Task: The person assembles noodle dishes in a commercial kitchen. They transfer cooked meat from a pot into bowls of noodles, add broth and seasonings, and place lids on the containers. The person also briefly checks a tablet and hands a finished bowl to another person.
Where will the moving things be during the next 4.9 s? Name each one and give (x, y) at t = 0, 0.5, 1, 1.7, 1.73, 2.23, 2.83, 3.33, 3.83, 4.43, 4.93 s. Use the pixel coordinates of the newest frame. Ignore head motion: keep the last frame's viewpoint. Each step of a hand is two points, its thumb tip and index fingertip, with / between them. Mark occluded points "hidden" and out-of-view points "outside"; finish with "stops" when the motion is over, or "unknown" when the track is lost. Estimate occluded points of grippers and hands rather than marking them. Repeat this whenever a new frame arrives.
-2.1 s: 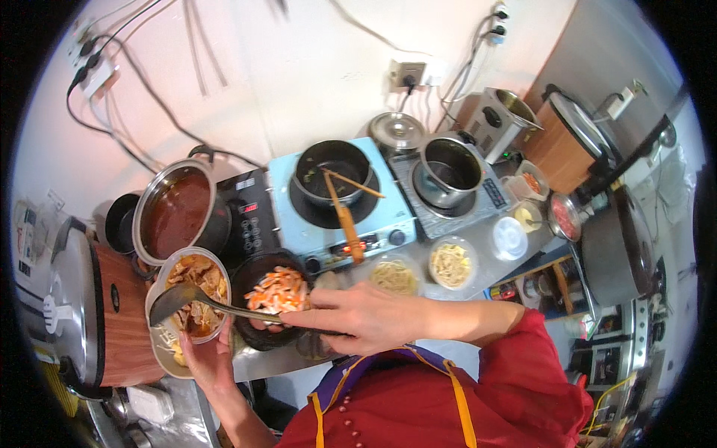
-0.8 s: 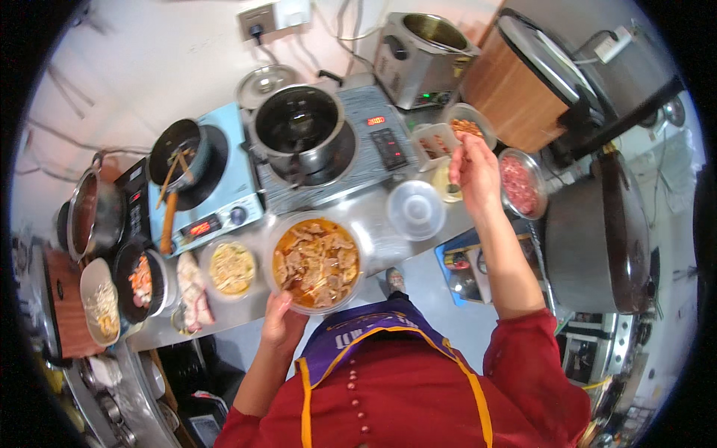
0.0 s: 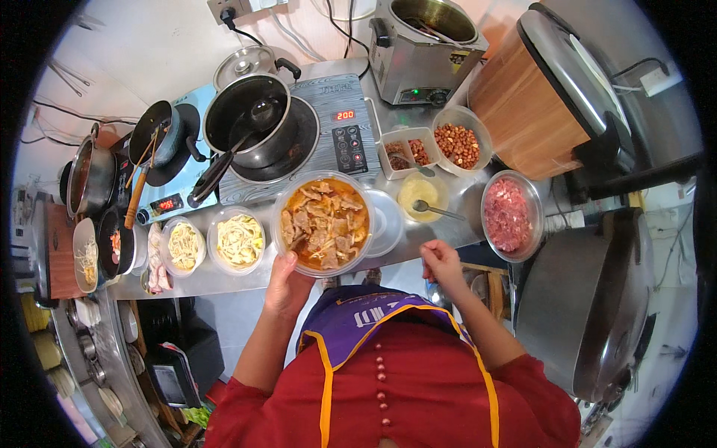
clear plastic bowl of meat and broth: (325, 223) (282, 250) (203, 319) (163, 287) (169, 284) (239, 249) (269, 241) (297, 234) (286, 233) (291, 221) (285, 235)
pair of long wooden chopsticks: (147, 155) (147, 155) (154, 155) (99, 91) (100, 93) (217, 287) (370, 281) (371, 252) (340, 238) (373, 257) (291, 110)
left hand: (293, 255)/(308, 228) (257, 282)/(274, 252) (199, 353)/(206, 321) (162, 334)/(173, 304) (164, 327)/(176, 298) (212, 290)/(230, 257) unknown
right hand: (425, 247)/(422, 251) (309, 192)/(300, 190) (182, 142)/(134, 145) (93, 63)/(104, 73) (94, 50)/(108, 69) (232, 322)/(260, 259) (413, 321)/(414, 266) (411, 273)/(422, 233) (358, 239)/(381, 227) (405, 249)/(423, 247) (297, 112)/(304, 115)

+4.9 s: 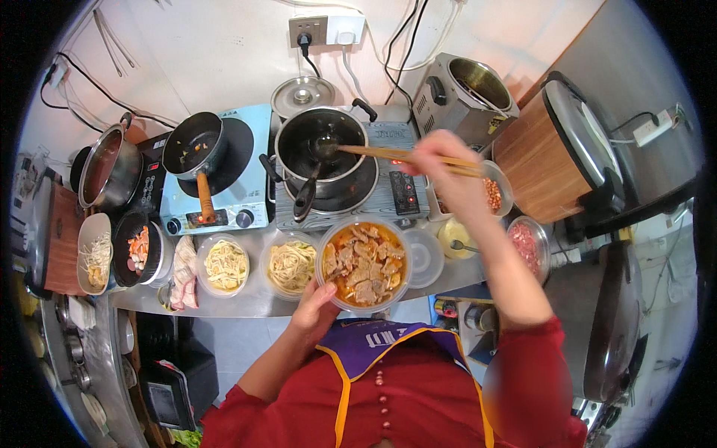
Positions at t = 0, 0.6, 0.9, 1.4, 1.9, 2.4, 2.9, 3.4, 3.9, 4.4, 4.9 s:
clear plastic bowl of meat and broth: (364, 263) (357, 265) (370, 249) (379, 237) (407, 241) (409, 236) (406, 232) (417, 236) (403, 227) (395, 222) (396, 223)
pair of long wooden chopsticks: (410, 157) (328, 170) stops
small dark spoon: (465, 248) (465, 248) (466, 249) (464, 246) (478, 239) (481, 243) (473, 246) (496, 236) (466, 248) stops
left hand: (332, 288)/(342, 262) (323, 287)/(337, 264) (337, 268)/(351, 244) (349, 253)/(356, 233) (380, 254)/(386, 238) (383, 248)/(389, 234) (382, 245)/(388, 231) (391, 247)/(396, 234) (382, 242)/(383, 225) (375, 239)/(377, 223) (374, 238)/(377, 223)
right hand: (419, 160)/(421, 163) (485, 237)/(475, 249) (489, 250)/(483, 246) (485, 246)/(477, 245) (514, 243)/(502, 239) (501, 247)/(496, 245) (501, 248)/(493, 246) (512, 254)/(512, 245) (459, 224)/(462, 204) (452, 216)/(452, 205) (474, 204)/(466, 203)

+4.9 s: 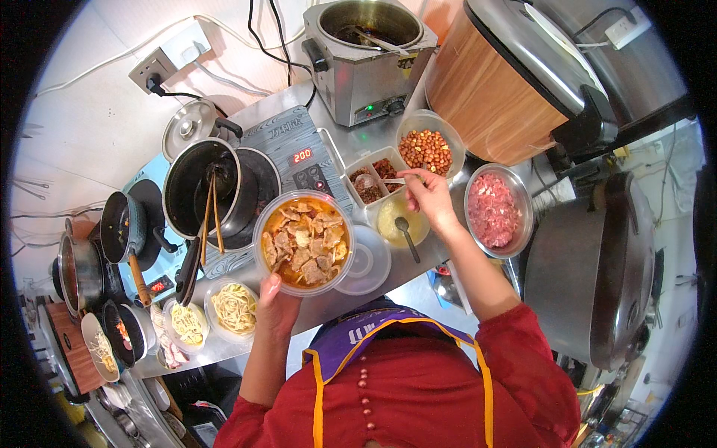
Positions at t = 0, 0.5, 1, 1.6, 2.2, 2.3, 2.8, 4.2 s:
clear plastic bowl of meat and broth: (304, 243) (326, 235) (328, 232) (314, 237) (332, 233) (333, 232) (331, 232) (321, 236)
clear plastic spoon: (382, 181) (375, 210) (401, 187) (404, 180) (397, 196) (385, 203) (399, 174) (383, 187)
left hand: (277, 277)/(288, 246) (296, 267)/(310, 237) (299, 265)/(312, 235) (288, 269)/(298, 239) (303, 265)/(316, 236) (305, 264)/(318, 235) (303, 264)/(316, 233) (293, 267)/(307, 240)
right hand: (406, 176)/(397, 176) (412, 210)/(397, 206) (434, 208)/(425, 197) (423, 179)/(415, 178) (437, 200)/(421, 196) (428, 209)/(413, 203) (429, 199)/(423, 187) (421, 191)/(409, 189)

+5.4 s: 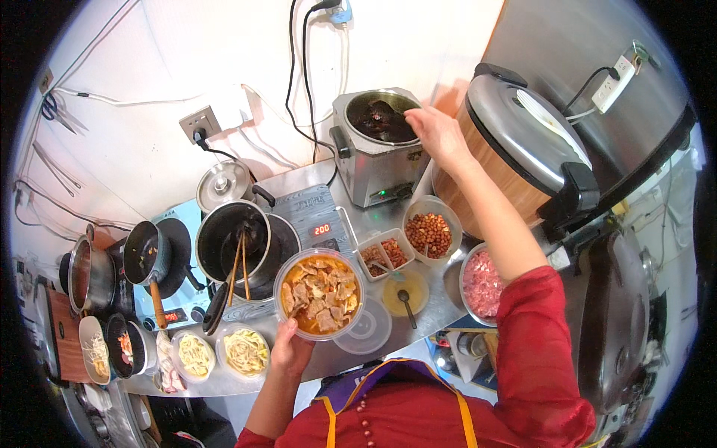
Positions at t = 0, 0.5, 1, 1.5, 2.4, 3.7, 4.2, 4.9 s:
clear plastic bowl of meat and broth: (320, 293) (333, 251) (342, 216) (340, 215) (343, 216) (302, 304) (301, 298) (321, 270)
steel oil ladle: (400, 116) (410, 121) (405, 163) (411, 186) (425, 148) (391, 138) stops
left hand: (294, 322)/(303, 295) (308, 276)/(318, 256) (320, 236)/(332, 222) (316, 234)/(327, 222) (317, 239)/(327, 222) (280, 333)/(288, 309) (277, 327)/(287, 304) (300, 292)/(309, 276)
right hand: (411, 123)/(411, 119) (446, 104)/(436, 111) (485, 130)/(465, 143) (486, 167)/(466, 176) (507, 136)/(486, 142) (395, 198)/(417, 190) (396, 198)/(417, 192) (347, 246)/(343, 251)

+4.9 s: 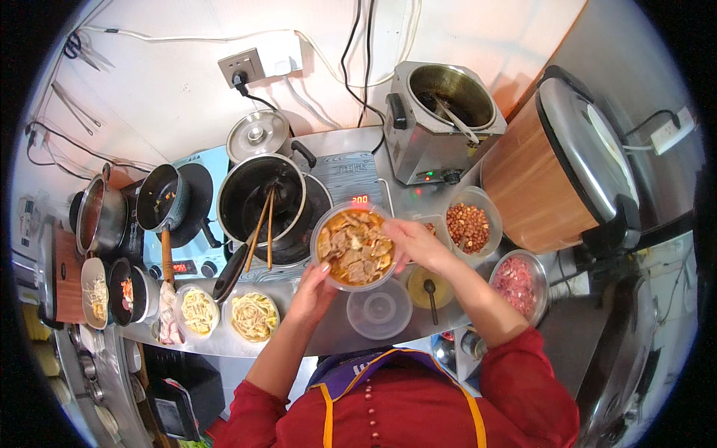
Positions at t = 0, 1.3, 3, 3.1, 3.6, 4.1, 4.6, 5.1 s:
clear plastic bowl of meat and broth: (355, 246) (360, 202) (333, 324) stops
round clear plastic lid: (379, 308) (379, 308) (379, 308) (379, 308) (379, 308) (379, 308) (400, 302) (412, 308)
small tub of minced garlic: (430, 286) (430, 286) (430, 286) (430, 286) (430, 286) (447, 278) stops
left hand: (326, 266)/(338, 249) (299, 361)/(304, 349) (299, 335)/(307, 328) (298, 335)/(305, 328) (294, 337)/(303, 330) (294, 335)/(303, 328) (315, 333)/(319, 323) (321, 321)/(319, 305)
right hand: (386, 225)/(379, 228) (412, 189)/(398, 198) (417, 266)/(415, 259) (417, 257)/(416, 254) (467, 274)/(474, 272) (467, 287)/(462, 287) (422, 312)/(429, 312) (441, 308)/(442, 312)

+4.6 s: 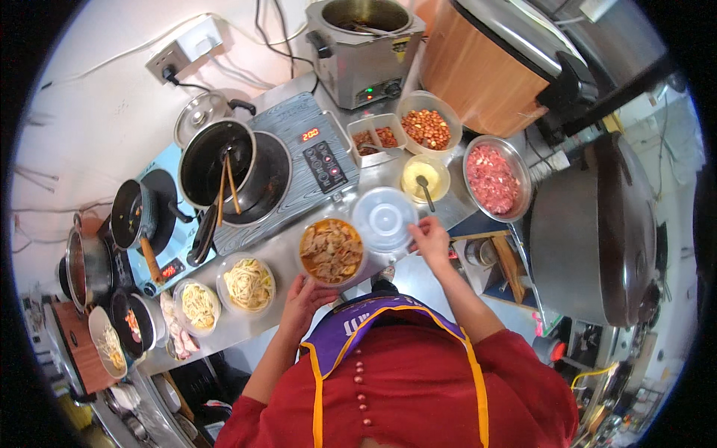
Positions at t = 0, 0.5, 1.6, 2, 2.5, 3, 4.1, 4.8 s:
pair of long wooden chopsticks: (226, 188) (226, 188) (226, 188) (226, 188) (224, 190) (234, 178) (123, 239) (124, 241)
round clear plastic lid: (384, 220) (398, 223) (341, 238) stops
left hand: (313, 279)/(315, 271) (314, 265)/(308, 252) (308, 258)/(312, 246) (314, 284)/(319, 275) (233, 289)/(238, 281) (231, 328)/(234, 322) (168, 369)/(172, 362) (173, 298)/(187, 276)
right hand: (411, 226)/(419, 225) (428, 217)/(431, 222) (377, 228)/(377, 215) (379, 212)/(378, 200) (238, 198)/(223, 191) (255, 188)/(240, 182) (128, 254)/(123, 251) (229, 196)/(235, 221)

